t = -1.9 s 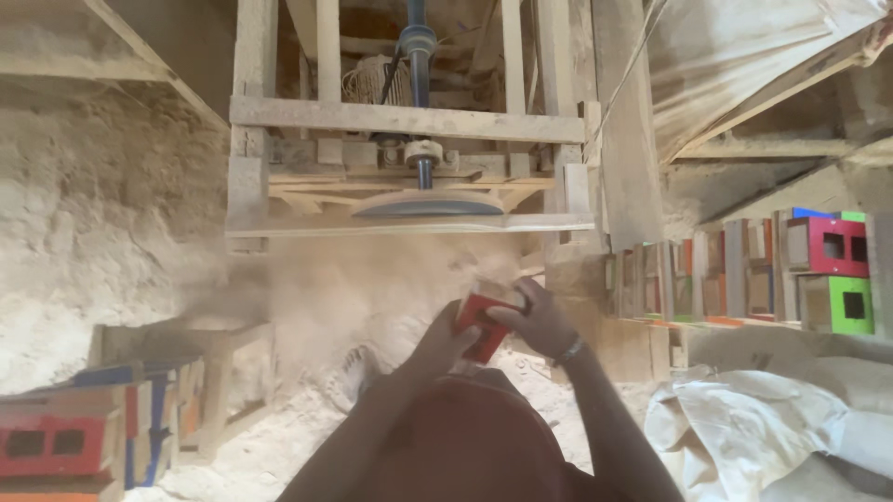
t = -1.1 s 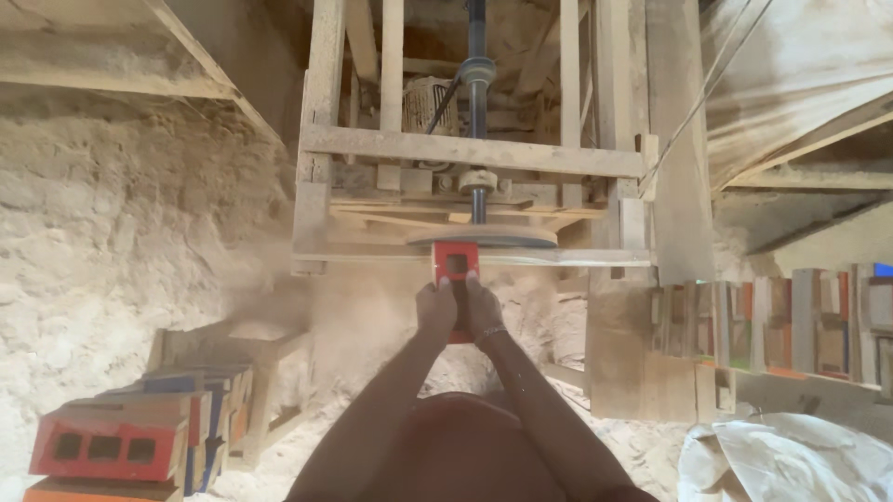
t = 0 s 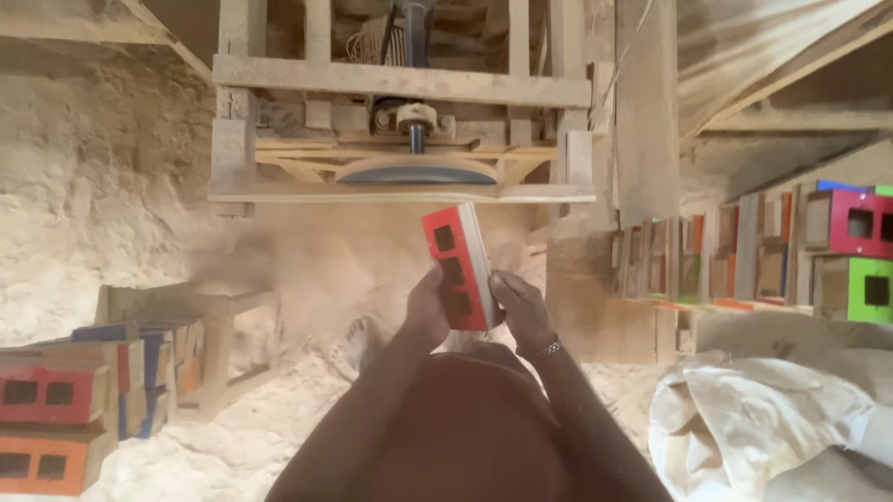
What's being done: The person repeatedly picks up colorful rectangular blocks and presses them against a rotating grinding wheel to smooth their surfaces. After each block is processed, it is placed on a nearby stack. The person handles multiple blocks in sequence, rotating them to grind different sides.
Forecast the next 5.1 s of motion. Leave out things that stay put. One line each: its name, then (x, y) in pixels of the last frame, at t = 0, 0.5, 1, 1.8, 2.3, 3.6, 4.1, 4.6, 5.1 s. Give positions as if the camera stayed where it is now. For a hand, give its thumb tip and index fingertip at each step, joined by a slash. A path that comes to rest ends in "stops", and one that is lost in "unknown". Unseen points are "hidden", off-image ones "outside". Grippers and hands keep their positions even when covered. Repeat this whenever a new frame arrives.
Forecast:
red wooden block with three square holes: (459, 268) (418, 258) (349, 188) (442, 193) (434, 259) (413, 180) (512, 184) (656, 286) outside
left hand: (436, 265)/(461, 261) (394, 259)/(416, 242) (330, 201)/(331, 192) (433, 200)/(426, 200) (404, 253)/(412, 262) (404, 180)/(408, 181) (501, 185)/(508, 183) (584, 260)/(603, 258) (441, 274)/(440, 270)
right hand: (497, 279)/(482, 276) (458, 297)/(458, 272) (398, 187)/(386, 208) (491, 187)/(484, 216) (481, 279)/(485, 249) (461, 186)/(450, 182) (554, 186)/(536, 185) (719, 328)/(676, 298) (892, 306)/outside

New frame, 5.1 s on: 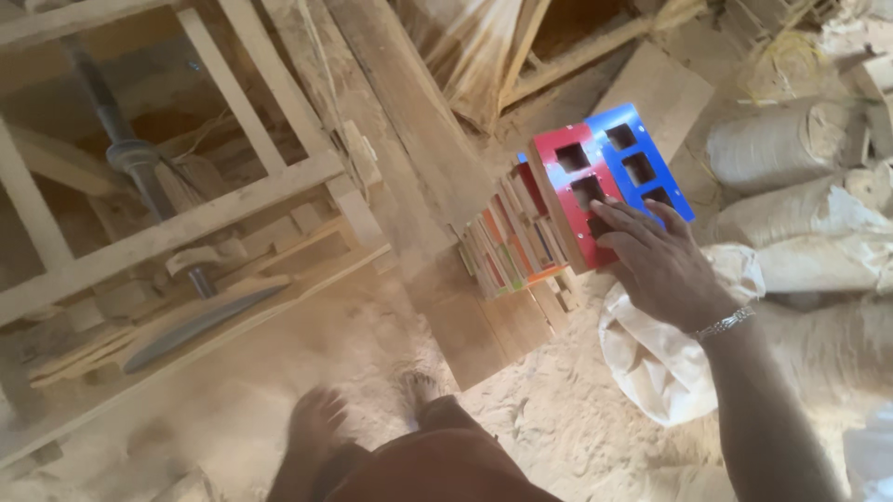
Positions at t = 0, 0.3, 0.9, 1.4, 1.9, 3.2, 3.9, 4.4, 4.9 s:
orange wooden block with three square holes: outside outside outside outside outside (244, 335) (277, 415) (205, 406) (227, 378)
left hand: (318, 389)/(322, 381) (264, 443)/(277, 431) outside outside outside (256, 344)/(255, 346) (304, 405)/(257, 395) (216, 390)/(238, 384) (229, 372)/(252, 375)
right hand: (616, 266)/(605, 245) (613, 266)/(611, 220) (387, 393)/(387, 360) (356, 387)/(358, 370) outside (319, 312)/(333, 298) (322, 370)/(333, 340) (249, 369)/(244, 378) (266, 351)/(291, 356)

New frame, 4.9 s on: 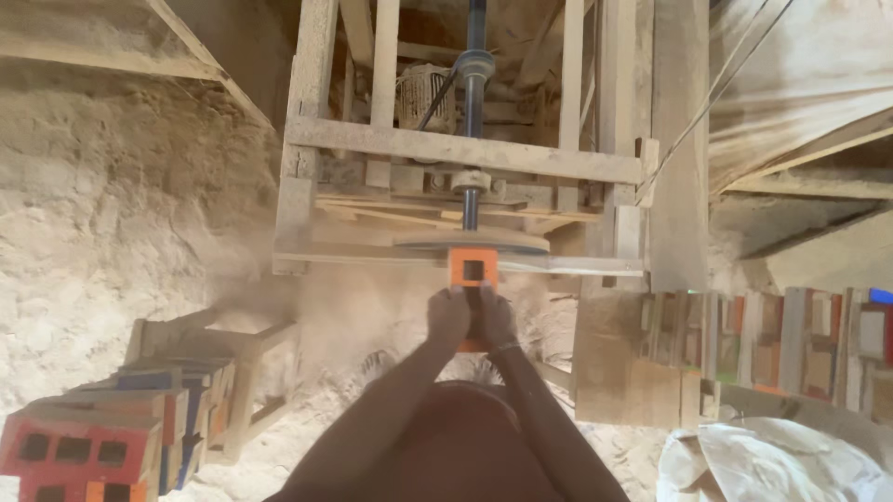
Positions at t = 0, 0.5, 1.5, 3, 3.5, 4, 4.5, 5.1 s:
orange wooden block with three square holes: (473, 297) (539, 295) (430, 273) (547, 392) (461, 293) (509, 293) (559, 312) (491, 287)
left hand: (457, 288)/(463, 299) (522, 285)/(519, 296) (417, 277)/(412, 265) (527, 370)/(531, 349) (445, 273)/(452, 282) (497, 280)/(494, 285) (548, 294)/(520, 286) (463, 278)/(472, 276)
right hand: (481, 287)/(480, 299) (526, 309)/(546, 282) (478, 277)/(461, 290) (562, 358)/(562, 342) (474, 274)/(464, 287) (515, 288)/(508, 291) (565, 296)/(562, 303) (527, 304)/(520, 306)

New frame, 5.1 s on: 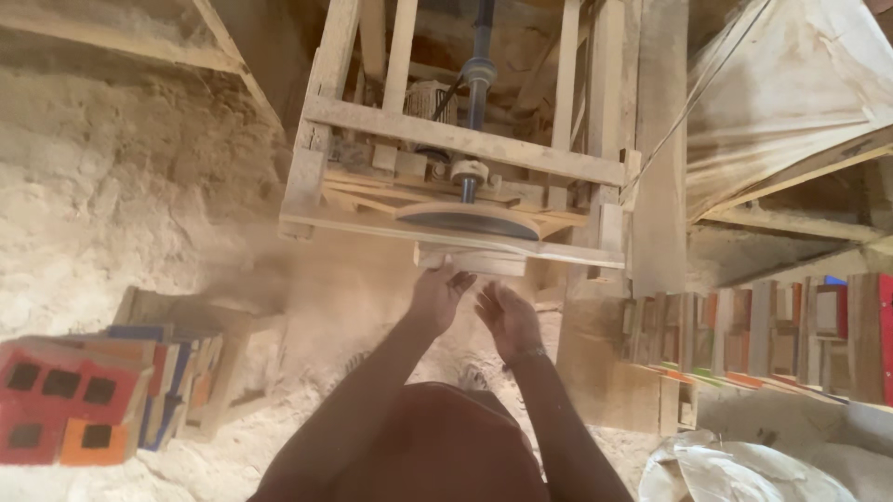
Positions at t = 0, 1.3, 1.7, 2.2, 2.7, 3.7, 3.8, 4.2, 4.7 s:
orange wooden block with three square holes: (470, 259) (576, 291) (774, 362) outside hidden hidden hidden hidden hidden
red wooden block with three square holes: (63, 382) (63, 382) (63, 382) (63, 382) (63, 382) (380, 327) (391, 330) (472, 329) (406, 234)
left hand: (446, 258)/(455, 257) (557, 292)/(556, 311) (628, 343)/(638, 341) (434, 337)/(443, 344) (346, 361)/(341, 361) (428, 358)/(400, 342) (437, 360)/(417, 343) (448, 341)/(450, 335) (394, 237)/(395, 237)
right hand: (504, 282)/(498, 286) (643, 321)/(598, 300) (769, 419)/(772, 402) outside (643, 282)/(665, 269) (424, 351)/(428, 328) (427, 350)/(434, 332) (518, 342)/(503, 331) (452, 235)/(439, 258)

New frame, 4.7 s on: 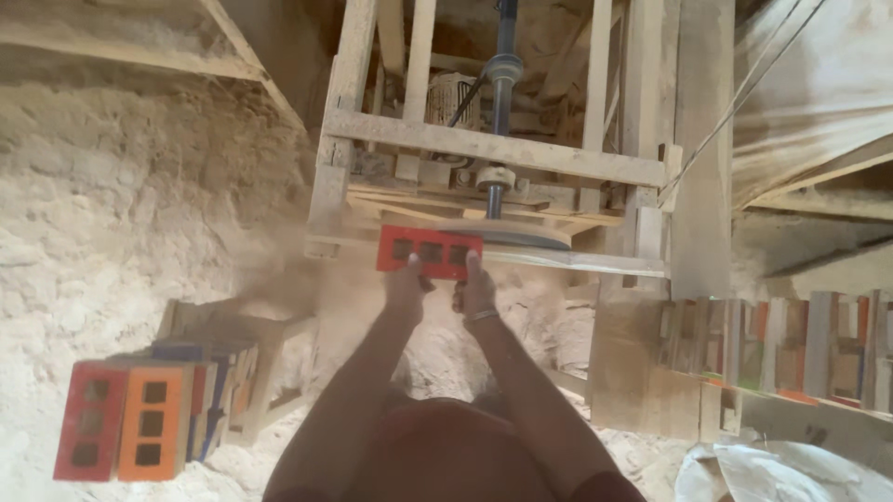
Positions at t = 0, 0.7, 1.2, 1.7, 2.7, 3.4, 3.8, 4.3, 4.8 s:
red wooden block with three square holes: (430, 252) (552, 268) (623, 362) (488, 305) (565, 294) (471, 303) (451, 258) (541, 277) (587, 308)
left hand: (418, 257)/(420, 256) (536, 273)/(513, 275) (561, 345)/(541, 328) (474, 296)/(476, 303) (551, 283)/(546, 295) (443, 305)/(448, 296) (429, 260)/(432, 255) (514, 279)/(511, 278) (554, 301)/(552, 299)
right hand: (477, 254)/(464, 277) (594, 268)/(582, 294) (627, 339)/(643, 326) (502, 292)/(478, 297) (544, 306)/(558, 284) (526, 310)/(502, 319) (498, 257)/(484, 282) (575, 280)/(564, 295) (624, 303)/(607, 305)

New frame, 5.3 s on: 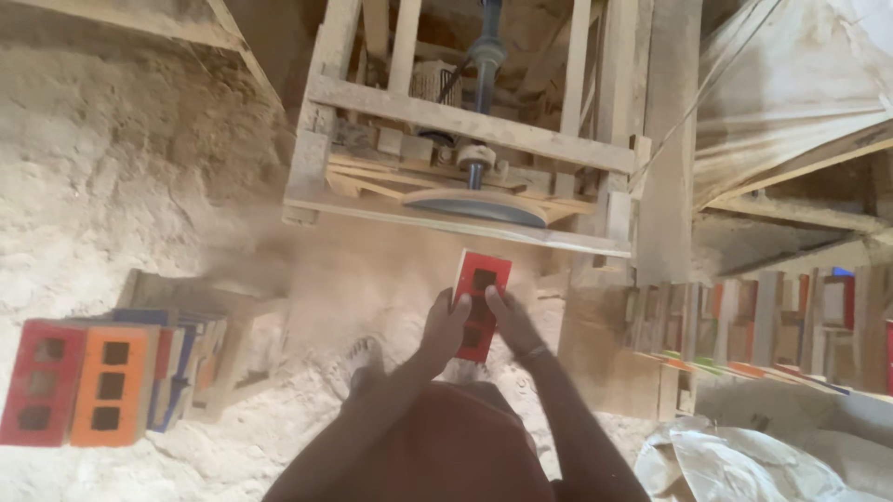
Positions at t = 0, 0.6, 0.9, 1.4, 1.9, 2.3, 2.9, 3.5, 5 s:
red wooden block with three square holes: (479, 305) (455, 256) (499, 256) (552, 272) (515, 288) (476, 274) (454, 225) (576, 238) outside
left hand: (467, 298)/(468, 295) (446, 247)/(443, 263) (488, 244)/(484, 258) (542, 263)/(532, 270) (501, 313)/(517, 281) (454, 289)/(458, 288) (442, 219)/(448, 223) (570, 236)/(567, 233) (419, 357)/(413, 379)
right hand: (491, 287)/(480, 286) (461, 242)/(463, 251) (496, 250)/(510, 248) (538, 277)/(553, 260) (564, 299)/(545, 282) (528, 282)/(506, 268) (493, 229)/(482, 231) (615, 247)/(596, 241) outside

